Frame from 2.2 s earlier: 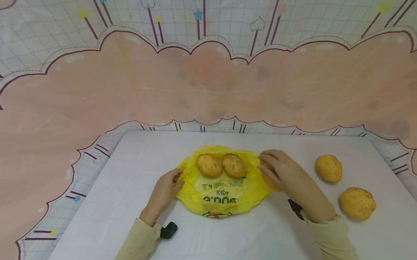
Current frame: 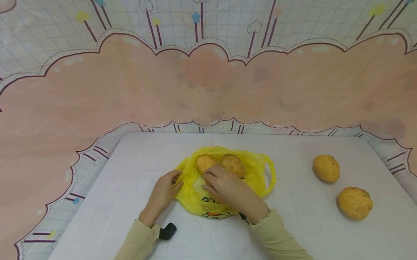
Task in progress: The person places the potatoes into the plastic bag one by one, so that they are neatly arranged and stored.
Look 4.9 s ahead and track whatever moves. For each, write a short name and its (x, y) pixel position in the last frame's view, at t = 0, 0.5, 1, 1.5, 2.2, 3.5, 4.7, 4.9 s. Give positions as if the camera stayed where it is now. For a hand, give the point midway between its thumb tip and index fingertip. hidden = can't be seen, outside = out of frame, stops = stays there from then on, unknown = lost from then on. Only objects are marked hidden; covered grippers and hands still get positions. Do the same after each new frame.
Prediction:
right hand: (199, 183) (192, 188) (189, 191) (188, 192) (190, 192) (213, 183) (243, 175) (246, 174)

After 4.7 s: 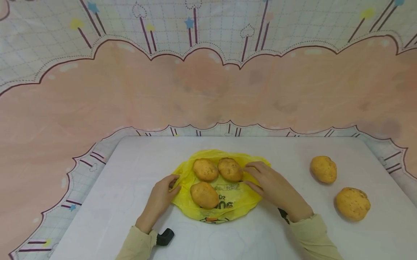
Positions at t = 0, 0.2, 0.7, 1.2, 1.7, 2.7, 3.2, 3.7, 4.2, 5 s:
right hand: (240, 177) (244, 177) (254, 172) (265, 168) (276, 164) (298, 158) (303, 159) (306, 159) (312, 163) (311, 163)

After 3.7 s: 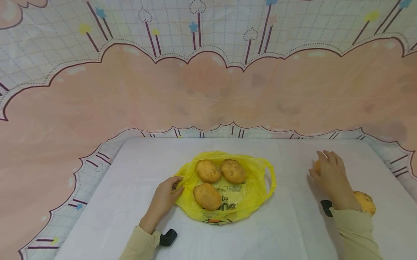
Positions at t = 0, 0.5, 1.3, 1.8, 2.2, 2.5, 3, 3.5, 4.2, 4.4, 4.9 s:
yellow potato: (326, 171) (329, 171) (326, 169) (315, 166) (302, 165) (294, 165) (282, 167) (271, 165) (251, 178) (246, 179) (240, 184)
right hand: (310, 162) (316, 165) (314, 165) (302, 162) (290, 163) (283, 163) (270, 165) (259, 166) (238, 179) (234, 181) (228, 187)

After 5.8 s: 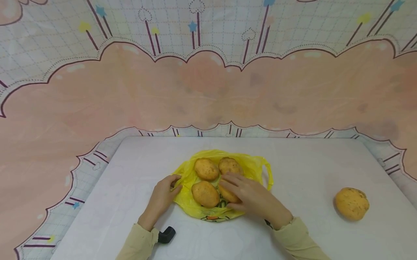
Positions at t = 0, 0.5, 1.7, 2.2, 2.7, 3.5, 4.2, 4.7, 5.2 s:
right hand: (218, 195) (217, 196) (229, 191) (243, 187) (257, 185) (277, 185) (295, 188) (307, 191) (316, 190)

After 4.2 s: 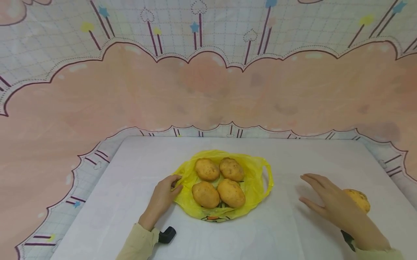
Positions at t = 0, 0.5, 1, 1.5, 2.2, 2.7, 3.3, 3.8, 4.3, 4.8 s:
yellow potato: (354, 203) (354, 203) (354, 203) (354, 203) (349, 206) (348, 207) (345, 206) (331, 202) (319, 200) (310, 199)
right hand: (296, 189) (308, 192) (316, 192) (323, 193) (330, 198) (330, 198) (327, 197) (313, 193) (300, 192) (292, 191)

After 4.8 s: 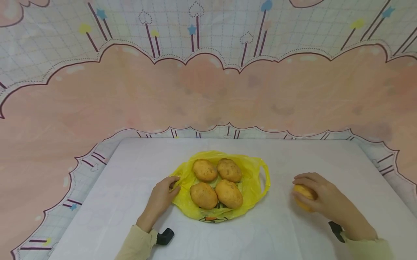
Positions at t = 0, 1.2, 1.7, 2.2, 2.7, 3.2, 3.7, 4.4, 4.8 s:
yellow potato: (306, 196) (273, 182) (260, 181) (249, 178) (239, 177) (229, 176) (222, 175) (215, 176) (213, 175)
right hand: (289, 190) (258, 178) (245, 177) (234, 177) (225, 175) (215, 175) (208, 174) (202, 174) (201, 172)

